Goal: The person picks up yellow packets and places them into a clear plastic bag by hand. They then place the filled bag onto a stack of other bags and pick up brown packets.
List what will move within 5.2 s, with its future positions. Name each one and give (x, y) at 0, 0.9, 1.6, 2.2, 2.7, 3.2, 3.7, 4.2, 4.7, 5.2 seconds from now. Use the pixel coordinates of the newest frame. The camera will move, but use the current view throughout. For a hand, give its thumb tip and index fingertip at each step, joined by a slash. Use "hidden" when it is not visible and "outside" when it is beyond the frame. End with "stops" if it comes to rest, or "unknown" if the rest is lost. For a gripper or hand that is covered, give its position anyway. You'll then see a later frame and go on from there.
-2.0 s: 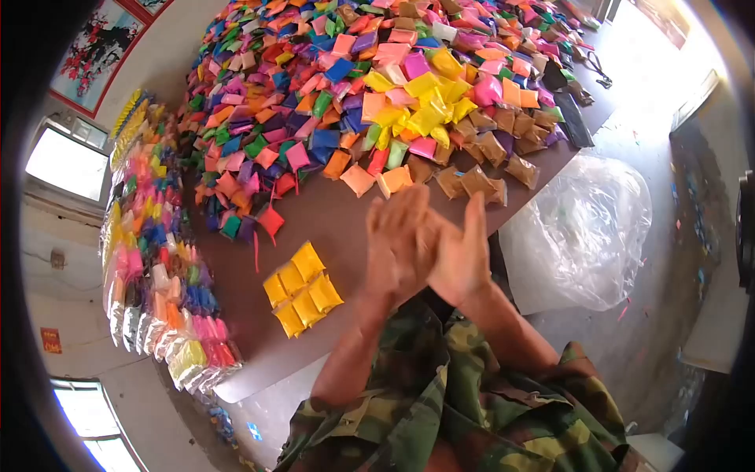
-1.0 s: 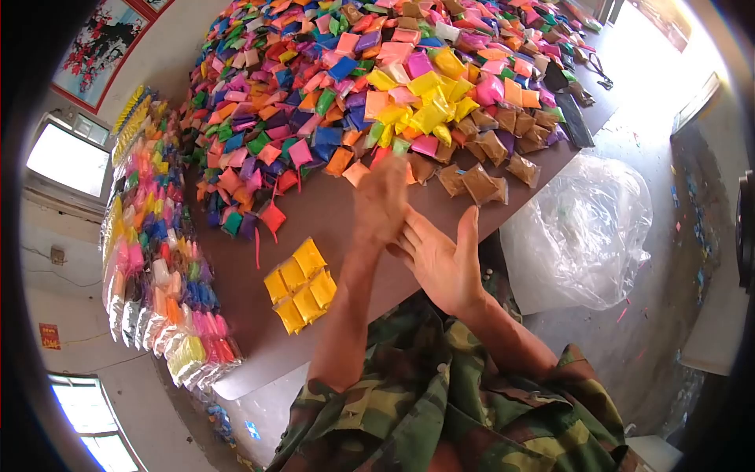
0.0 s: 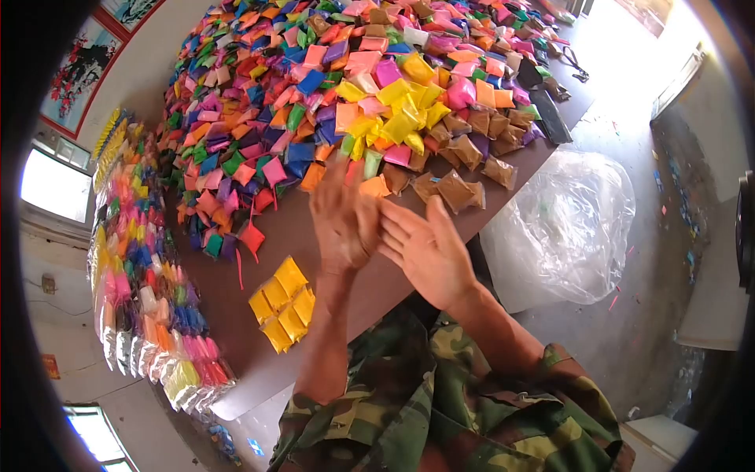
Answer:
clear plastic bag: hidden hidden hidden hidden hidden hidden hidden hidden (555, 214) (424, 261)
left hand: (366, 194)/(359, 161) (320, 203)/(348, 175) (332, 220)/(370, 217) (312, 252)/(425, 276) (469, 296)/(459, 258) (438, 276)/(429, 261) (429, 288)/(420, 277) (443, 288)/(433, 274) (502, 303)/(486, 218) (409, 291)/(418, 280)
right hand: (438, 199)/(373, 210) (435, 208)/(375, 236) (409, 337)/(388, 291) (441, 209)/(402, 234) (536, 231)/(470, 235) (549, 208)/(562, 209) (552, 213)/(559, 209) (593, 227)/(590, 228) (576, 239)/(560, 238) (427, 317)/(447, 236)

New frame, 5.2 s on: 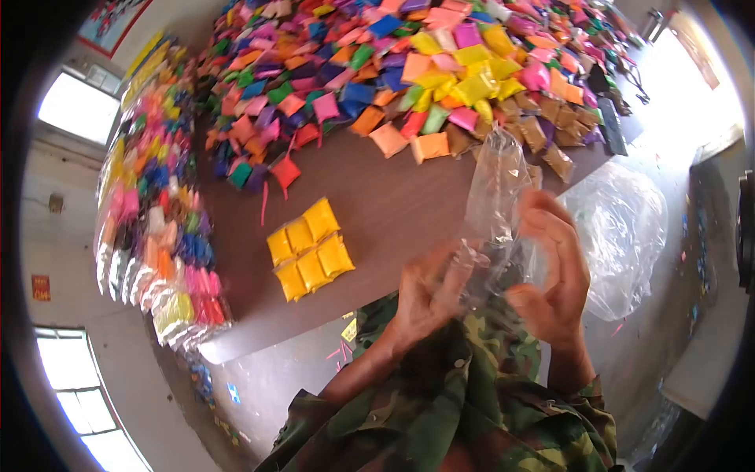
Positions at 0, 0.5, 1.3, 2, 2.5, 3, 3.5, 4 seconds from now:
clear plastic bag: (495, 224) (419, 236) (429, 209) (452, 222) (460, 176) (430, 179) (424, 192) (421, 211)
left hand: (467, 256)/(476, 246) (392, 237)/(415, 257) (383, 234)/(408, 216) (410, 259)/(417, 240) (446, 248)/(444, 242) (466, 280)/(462, 247) (458, 270)/(446, 238) (444, 267)/(446, 236)
right hand: (496, 285)/(533, 200) (487, 260)/(497, 217) (472, 230)/(461, 243) (485, 242)/(468, 261) (501, 230)/(481, 196) (456, 197)/(441, 198) (451, 175)/(448, 171) (443, 171)/(440, 174)

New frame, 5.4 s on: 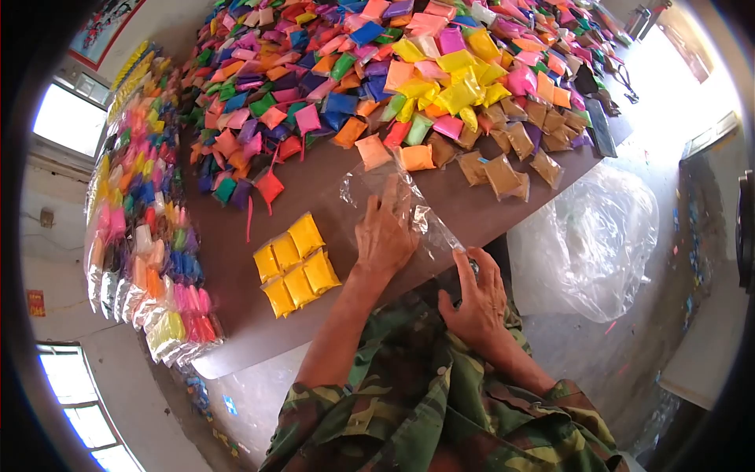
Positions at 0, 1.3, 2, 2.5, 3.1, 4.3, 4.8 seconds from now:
clear plastic bag: (407, 230) (420, 239) (435, 250) (443, 255) (419, 211) (415, 211) (390, 184)
peach packet: (373, 151) (373, 151) (383, 151) (401, 165) (358, 84) (358, 100) (358, 100)
left hand: (414, 221)/(406, 186) (399, 211)/(397, 191) (394, 158)/(379, 126) (413, 175)/(407, 152) (340, 81)/(322, 69) (403, 202)/(405, 167) (424, 235)/(409, 204)
right hand: (447, 293)/(459, 251) (479, 278)/(471, 255) (512, 306)/(506, 288) (517, 311)/(510, 292) (489, 262)/(486, 243) (451, 263)/(452, 242) (432, 253)/(442, 222)

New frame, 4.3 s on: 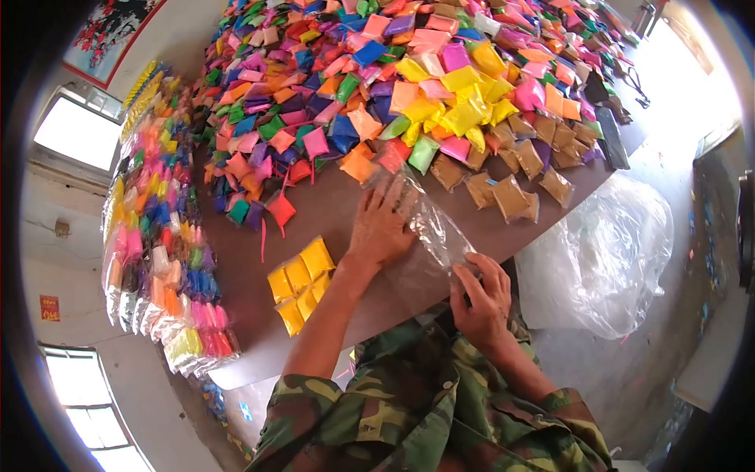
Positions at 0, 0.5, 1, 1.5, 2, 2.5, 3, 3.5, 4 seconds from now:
clear plastic bag: (422, 236) (397, 209) (388, 223) (383, 237) (383, 236) (384, 227) (376, 226) stops
yellow packet: (323, 289) (323, 289) (323, 289) (330, 295) (323, 293) (383, 260) (427, 260) (437, 260) (441, 261)
yellow packet: (308, 303) (308, 303) (308, 303) (312, 309) (316, 316) (320, 323) (329, 323) stops
left hand: (412, 225)/(413, 190) (432, 258)/(417, 228) (419, 262)/(409, 238) (319, 294)/(314, 280) (323, 301)/(316, 278) (384, 270)/(368, 256) (423, 271)/(412, 258) (430, 272)/(427, 257) (434, 277)/(432, 259)
right hand: (458, 287)/(458, 268) (439, 278)/(448, 249) (433, 277)/(440, 247) (425, 270)/(434, 243) (428, 268)/(437, 241) (430, 268)/(442, 241) (432, 267)/(444, 239) (454, 243)/(451, 234) (452, 253)/(448, 242)

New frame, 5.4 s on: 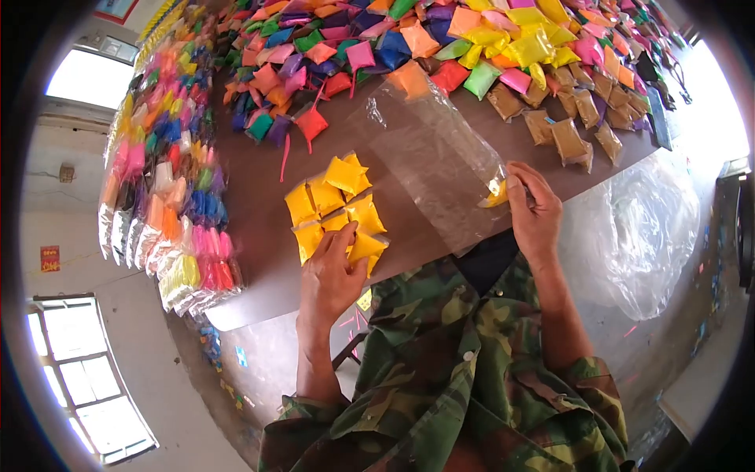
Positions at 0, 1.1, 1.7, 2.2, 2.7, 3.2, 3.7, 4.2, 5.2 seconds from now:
clear plastic bag: (439, 163) (440, 144) (444, 139) (441, 136) (442, 153) (441, 153) (441, 152) (441, 149) (446, 140)
yellow packet: (366, 250) (486, 179) (497, 176) (495, 178) (488, 182) stops
yellow packet: (366, 216) (366, 216) (366, 216) (366, 216) (371, 218) (376, 221) (382, 225) (422, 175) (476, 166)
left hand: (359, 261)/(353, 224) (476, 194)/(470, 176) (479, 187)/(486, 170) (480, 191)/(483, 172) (419, 208)/(408, 188) (392, 241)/(372, 216) (382, 230)/(369, 197) (423, 188)/(403, 178) (463, 183)/(463, 160)
right hand: (512, 179)/(511, 170) (512, 178)/(510, 168) (510, 181)/(511, 159) (504, 177)/(505, 159) (503, 178)/(506, 162) (503, 178)/(506, 162) (503, 177)/(506, 162) (503, 179)/(505, 164) (508, 172)/(513, 153)

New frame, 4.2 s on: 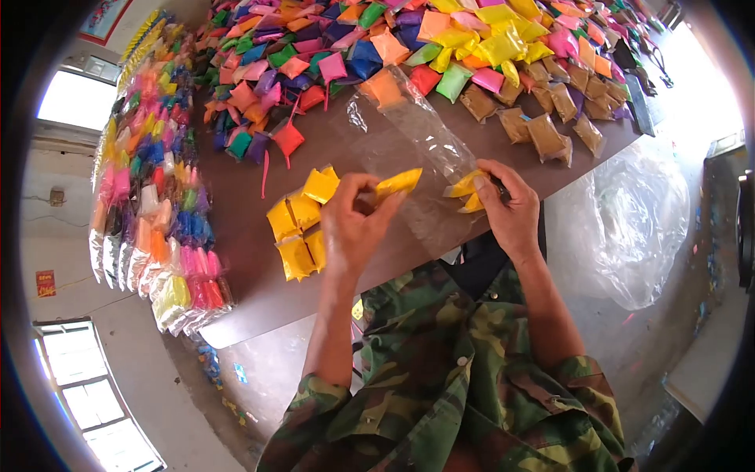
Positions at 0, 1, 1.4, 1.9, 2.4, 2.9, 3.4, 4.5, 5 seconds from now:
yellow packet: (399, 183) (449, 169) (460, 169) (461, 169) (445, 177) (457, 178) stops
yellow packet: (316, 248) (316, 248) (316, 248) (316, 248) (316, 248) (316, 248) (325, 245) (384, 192) (448, 166)
left hand: (398, 197)/(378, 188) (439, 188)/(437, 165) (447, 186)/(447, 165) (448, 186)/(452, 164) (430, 196)/(434, 169) (444, 196)/(445, 174) (327, 246)/(316, 230) (380, 206)/(365, 191) (435, 181)/(430, 164)
right hand: (479, 181)/(481, 166) (483, 174)/(487, 155) (468, 148)/(464, 135) (465, 144)/(461, 133) (477, 161)/(475, 151) (473, 166)/(468, 156) (477, 169)/(471, 157) stops

